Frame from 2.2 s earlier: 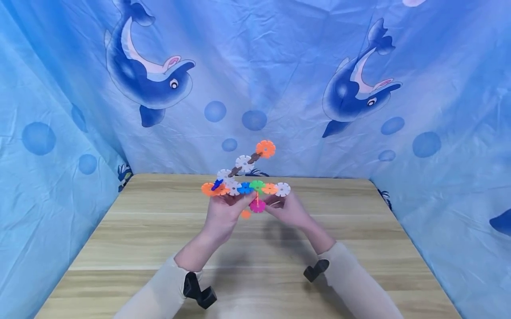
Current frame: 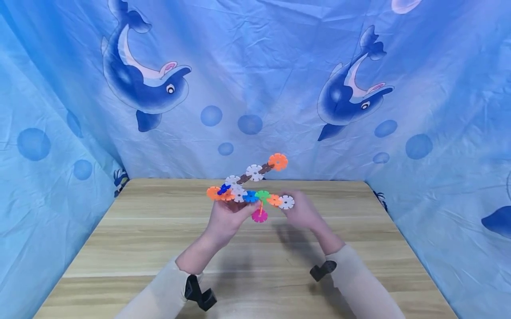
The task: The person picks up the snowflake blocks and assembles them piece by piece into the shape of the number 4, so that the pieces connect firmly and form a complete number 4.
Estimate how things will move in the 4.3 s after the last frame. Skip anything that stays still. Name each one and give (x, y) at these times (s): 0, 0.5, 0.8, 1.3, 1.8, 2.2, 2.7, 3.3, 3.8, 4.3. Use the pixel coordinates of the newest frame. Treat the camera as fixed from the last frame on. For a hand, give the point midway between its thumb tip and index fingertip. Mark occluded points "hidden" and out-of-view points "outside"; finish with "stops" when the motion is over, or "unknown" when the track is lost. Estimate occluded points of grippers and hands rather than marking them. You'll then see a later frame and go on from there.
orange snowflake block: (268, 212) (280, 186) (270, 188) (266, 191) (263, 194) (257, 194) (256, 189) (261, 191) (265, 193) (265, 197)
right hand: (274, 204) (280, 185) (269, 186) (264, 191) (262, 194) (258, 194) (251, 189) (238, 218) (243, 221) (251, 217)

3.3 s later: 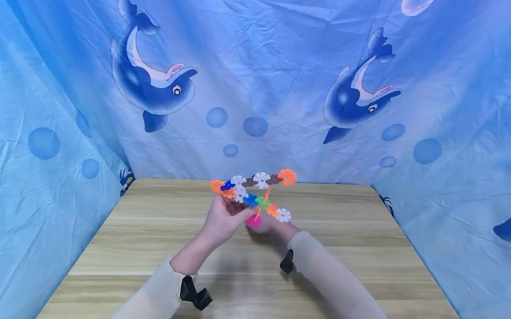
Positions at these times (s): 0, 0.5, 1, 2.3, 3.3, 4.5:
multicolored snowflake block assembly: (251, 199) (254, 201) (255, 202) (254, 199) (260, 204) (256, 194)
orange snowflake block: (267, 194) (271, 195) (271, 198) (270, 193) (275, 202) (269, 186)
white snowflake block: hidden hidden hidden (283, 186) (280, 195) (273, 177)
right hand: (242, 220) (247, 222) (255, 219) (281, 182) (280, 192) (274, 205)

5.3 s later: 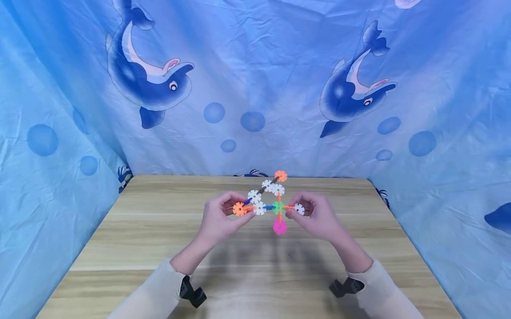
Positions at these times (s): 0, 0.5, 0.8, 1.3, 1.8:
multicolored snowflake block assembly: (269, 206) (268, 222) (266, 227) (263, 233) (262, 239)
orange snowflake block: (279, 198) (276, 214) (275, 219) (271, 225) (270, 233)
white snowflake block: (279, 190) (275, 207) (274, 212) (271, 219) (269, 227)
left hand: (246, 210) (244, 228) (243, 231) (240, 238) (239, 245)
right hand: (283, 213) (280, 226) (278, 233) (274, 237) (273, 243)

